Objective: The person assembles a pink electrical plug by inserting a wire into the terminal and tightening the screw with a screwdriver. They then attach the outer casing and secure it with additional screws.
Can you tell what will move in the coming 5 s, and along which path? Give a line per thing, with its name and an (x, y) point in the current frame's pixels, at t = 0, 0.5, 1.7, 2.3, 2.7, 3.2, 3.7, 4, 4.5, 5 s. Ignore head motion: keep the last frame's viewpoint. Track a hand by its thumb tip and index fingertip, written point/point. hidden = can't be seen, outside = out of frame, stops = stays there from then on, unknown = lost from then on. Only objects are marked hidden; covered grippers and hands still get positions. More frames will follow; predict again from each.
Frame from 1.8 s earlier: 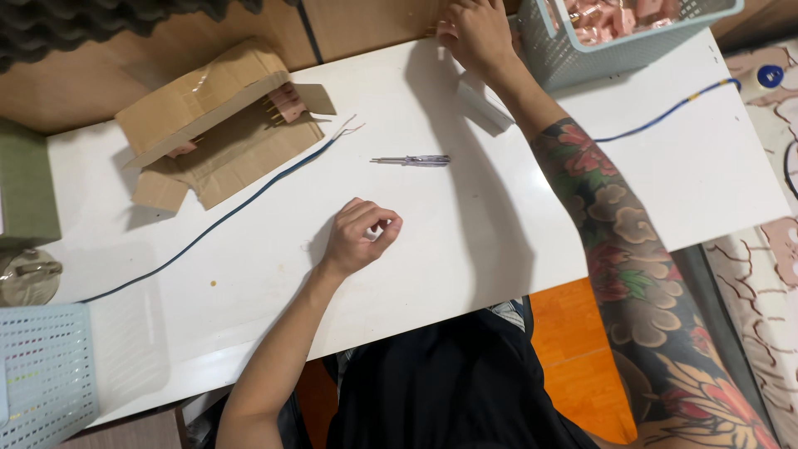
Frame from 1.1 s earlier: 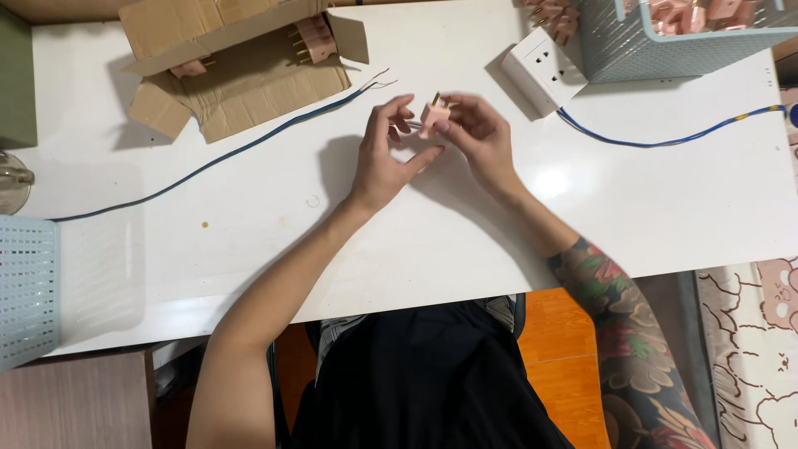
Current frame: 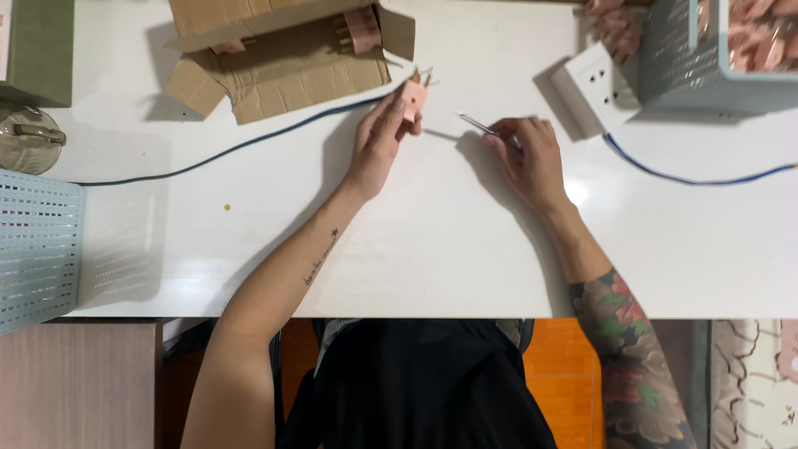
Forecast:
pink plug body with brass prongs: (413, 99) (432, 104) (433, 110) (435, 111) (438, 111) (438, 109) (434, 109) (432, 111) (430, 109) (437, 114)
clear-handled screwdriver: (491, 132) (508, 118) (477, 150) (477, 148) (480, 148) (481, 146) (475, 143) (473, 142) (471, 147) (478, 141)
left hand: (401, 104)/(415, 78) (430, 122)/(425, 91) (421, 115)/(428, 97) (423, 116)/(433, 99) (428, 119)/(434, 100) (433, 124)/(434, 109) (432, 117)/(433, 112) (428, 120)/(429, 115) (427, 117)/(427, 107) (435, 123)/(435, 110)
right hand: (489, 136)/(494, 133) (507, 132)/(521, 124) (480, 158)/(485, 153) (481, 156)/(484, 151) (484, 153)/(485, 146) (485, 152)/(486, 142) (481, 152)/(475, 148) (479, 152)/(476, 141) (482, 153)/(472, 146) (481, 151)/(475, 135)

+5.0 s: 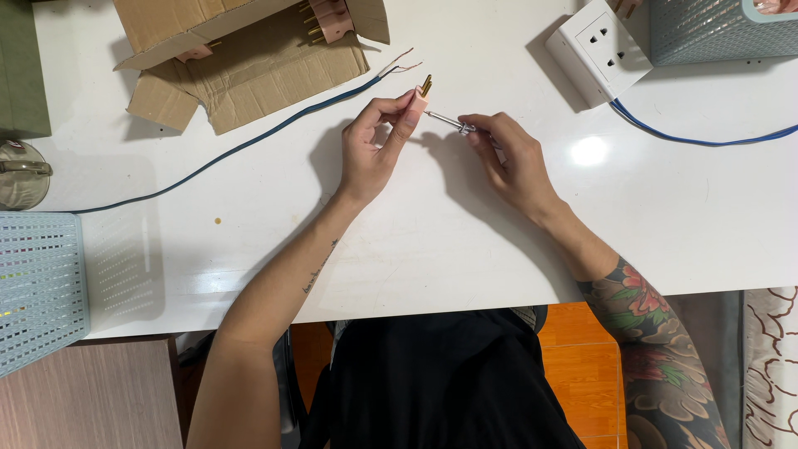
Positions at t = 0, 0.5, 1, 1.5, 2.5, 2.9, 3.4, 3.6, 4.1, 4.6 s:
pink plug body with brass prongs: (418, 104) (423, 105) (407, 96) (412, 100) (420, 105) (420, 103) (403, 95) (404, 96) (410, 99) (412, 102)
left hand: (416, 114)/(415, 99) (420, 115)/(420, 96) (387, 98)/(411, 106) (400, 101)/(414, 102) (417, 113)/(412, 113) (414, 114)/(410, 115) (389, 97)/(389, 112) (389, 97)/(387, 112) (396, 102)/(396, 111) (399, 103)/(397, 113)

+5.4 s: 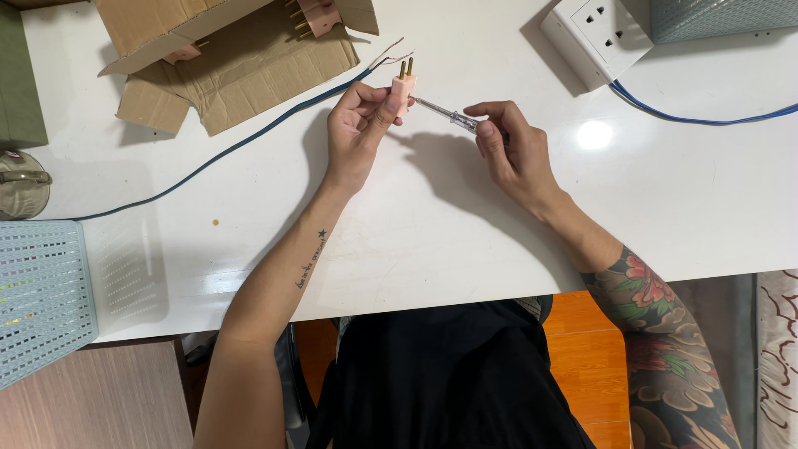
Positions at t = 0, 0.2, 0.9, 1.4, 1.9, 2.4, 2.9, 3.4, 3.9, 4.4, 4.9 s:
pink plug body with brass prongs: (401, 92) (402, 92) (403, 92) (402, 92) (404, 108) (314, 54) (309, 53) (313, 55) (316, 57) (367, 75) (409, 119)
clear-handled screwdriver: (458, 118) (460, 116) (459, 119) (472, 108) (487, 89) (444, 114) (415, 105) (407, 82) (408, 77) (457, 76) (487, 63)
left hand: (397, 97)/(386, 107) (396, 97)/(385, 107) (397, 98)/(388, 105) (394, 94)/(406, 81) (407, 117)/(409, 95) (317, 73)/(301, 47) (310, 70)/(296, 46) (316, 70)/(300, 45) (318, 72)/(303, 46) (378, 93)/(351, 54) (418, 130)/(412, 104)
right hand: (484, 124)/(472, 115) (474, 128)/(481, 110) (468, 128)/(475, 85) (482, 117)/(473, 104) (494, 97)/(488, 82) (454, 120)/(451, 107) (426, 106)/(417, 97) (419, 81)/(408, 72) (415, 73)/(404, 63) (466, 83)/(459, 69) (496, 73)/(491, 63)

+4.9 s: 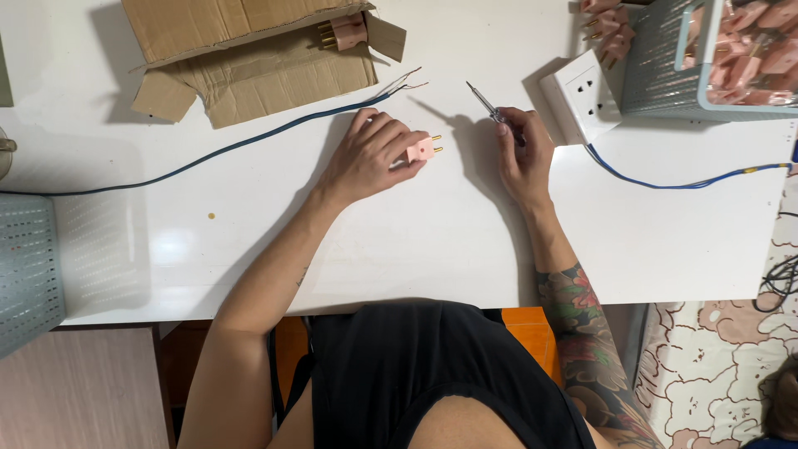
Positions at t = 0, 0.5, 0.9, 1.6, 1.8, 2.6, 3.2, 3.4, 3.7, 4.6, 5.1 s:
pink plug body with brass prongs: (420, 150) (428, 159) (434, 159) (432, 162) (430, 160) (431, 164) (430, 171) (431, 172) (431, 166) (430, 179) (430, 181)
clear-handled screwdriver: (496, 115) (455, 147) (453, 154) (467, 158) (478, 154) (486, 152) (520, 122) (537, 120) (540, 128) (472, 178) (471, 176)
pink plug cover: hidden hidden hidden (447, 152) (458, 153) (474, 155) (496, 123) stops
left hand: (426, 160)/(426, 137) (432, 169)/(434, 153) (429, 167)/(433, 157) (434, 173)/(435, 167) (433, 173)/(441, 151) (438, 175)/(440, 157) (440, 180)/(437, 165) (440, 175)/(437, 165) (440, 182)/(439, 164) (436, 188)/(429, 172) (439, 186)/(424, 175)
right hand: (503, 125)/(499, 115) (422, 175)/(449, 150) (426, 174)/(453, 159) (451, 165)/(449, 162) (465, 160)/(456, 159) (461, 171)/(475, 131) (521, 132)/(540, 118) (532, 129)/(536, 124) (546, 137)/(544, 126) (473, 182)/(484, 157) (465, 180)/(488, 161)

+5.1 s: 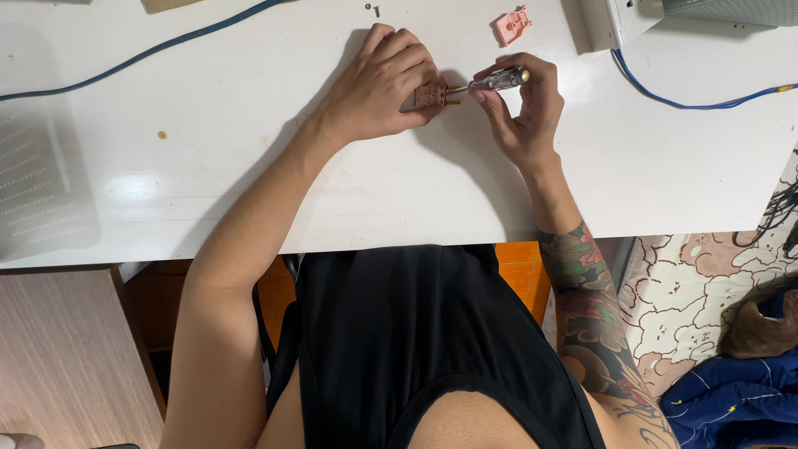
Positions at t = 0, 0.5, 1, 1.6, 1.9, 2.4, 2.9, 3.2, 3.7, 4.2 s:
clear-handled screwdriver: (486, 82) (472, 82) (470, 81) (475, 81) (478, 80) (478, 84) (541, 60) (571, 11) (569, 11) (579, 17)
small pink cord clamp: hidden hidden hidden hidden hidden hidden hidden (398, 23) (387, 26) (360, 30)
left hand: (443, 101)/(425, 86) (449, 101)/(427, 88) (447, 99)/(426, 90) (448, 100)/(424, 90) (447, 97)/(422, 90) (447, 97)/(425, 92) (447, 93)/(438, 76) (408, 34)/(400, 8) (395, 37)/(389, 14) (372, 32)/(376, 23)
right hand: (478, 88)/(510, 61) (493, 73)/(491, 60) (495, 81)/(482, 59) (501, 83)/(486, 52) (503, 83)/(487, 56) (495, 86)/(485, 58) (576, 58)/(580, 42) (615, 17)/(628, 6) (616, 16)/(623, 7) (623, 21)/(625, 18)

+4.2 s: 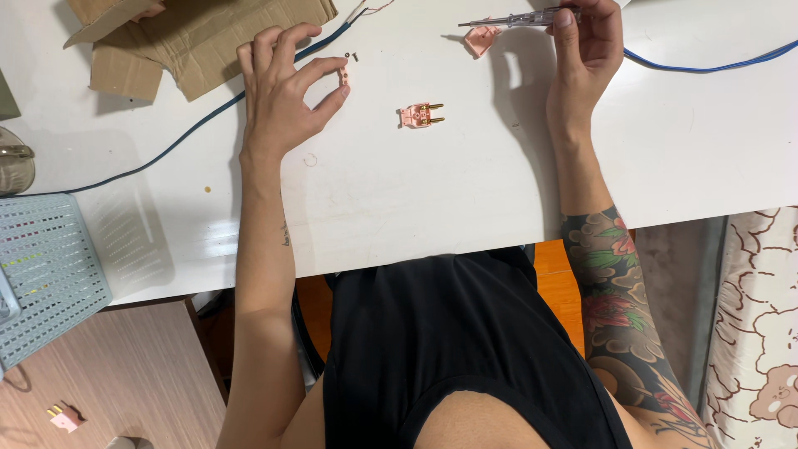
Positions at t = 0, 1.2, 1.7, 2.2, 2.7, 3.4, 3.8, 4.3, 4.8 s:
clear-handled screwdriver: (524, 19) (524, 39) (463, 95) (465, 94) (428, 103) (410, 105) (409, 106) (433, 120) (430, 120)
left hand: (344, 77)/(344, 70) (420, 125)/(406, 109) (419, 123)/(396, 112) (417, 122)/(393, 115) (422, 125)/(393, 112) (425, 128)/(401, 109) (424, 125)/(403, 108) (422, 120)/(397, 112) (421, 120)/(397, 112)
right hand: (566, 11)/(571, 7) (583, 10)/(558, 7) (467, 99)/(480, 80) (465, 95)/(484, 81) (430, 114)/(441, 75) (431, 101)/(427, 75) (429, 107)/(428, 71) (446, 117)/(463, 97) (442, 118)/(460, 100)

